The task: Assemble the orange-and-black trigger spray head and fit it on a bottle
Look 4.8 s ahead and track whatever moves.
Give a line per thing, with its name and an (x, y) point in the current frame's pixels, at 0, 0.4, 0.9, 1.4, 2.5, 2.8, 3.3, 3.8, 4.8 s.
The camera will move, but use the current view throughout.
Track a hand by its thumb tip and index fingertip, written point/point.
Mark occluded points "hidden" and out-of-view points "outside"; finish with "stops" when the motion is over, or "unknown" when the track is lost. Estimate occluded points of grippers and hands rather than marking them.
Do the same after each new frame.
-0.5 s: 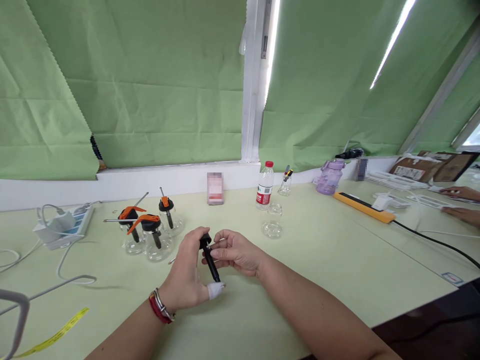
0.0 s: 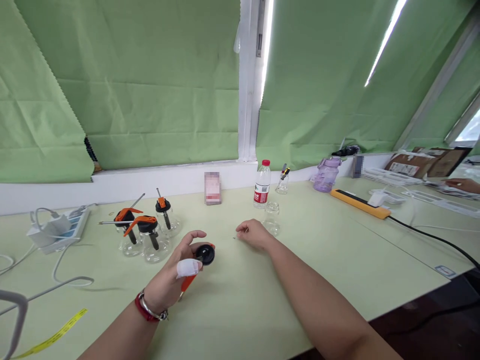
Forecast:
orange-and-black trigger spray head: (201, 260) (204, 274) (204, 279) stops
small metal nozzle fitting: (235, 237) (228, 242) (215, 251) (209, 265) stops
left hand: (198, 264)/(205, 236) (201, 254)/(212, 250) (206, 259)/(213, 257) (206, 262)/(211, 262) stops
right hand: (239, 236)/(237, 233) (237, 245)/(237, 245) (218, 254)/(214, 251) (209, 274)/(207, 266) (211, 280)/(210, 265) stops

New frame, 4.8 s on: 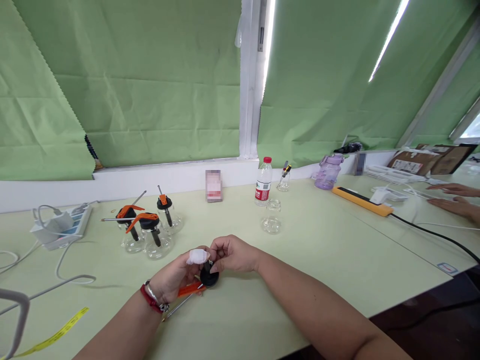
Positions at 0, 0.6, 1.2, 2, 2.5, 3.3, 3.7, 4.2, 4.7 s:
orange-and-black trigger spray head: (206, 277) (206, 277) (206, 276) (205, 276) (204, 275) (207, 275) (204, 239) (207, 238) (232, 229)
left hand: (208, 256)/(214, 257) (208, 255)/(216, 258) (208, 253)/(213, 257) (207, 252)/(211, 258) (208, 251)/(211, 256) (204, 245)/(215, 251) (171, 232)/(198, 224) (190, 250)/(199, 223) (219, 268)/(216, 228)
right hand: (211, 276)/(211, 261) (210, 275)/(209, 262) (211, 273)/(210, 260) (210, 273)/(211, 261) (211, 273)/(208, 261) (210, 270)/(208, 253) (213, 242)/(213, 241) (215, 234)/(212, 235) (221, 233)/(223, 223)

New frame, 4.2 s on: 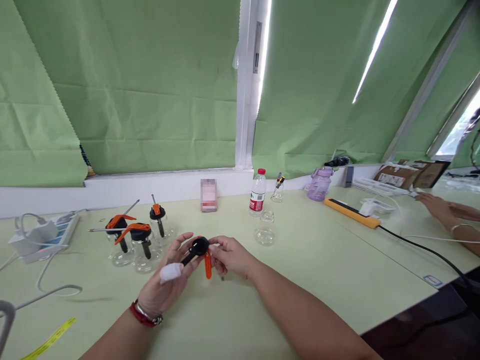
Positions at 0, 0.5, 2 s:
orange-and-black trigger spray head: (200, 250) (225, 241) (266, 206)
left hand: (182, 264)/(192, 235) (212, 283)/(210, 240) (208, 283)/(210, 244)
right hand: (209, 247)/(205, 247) (215, 245)/(217, 235) (262, 205)/(258, 209)

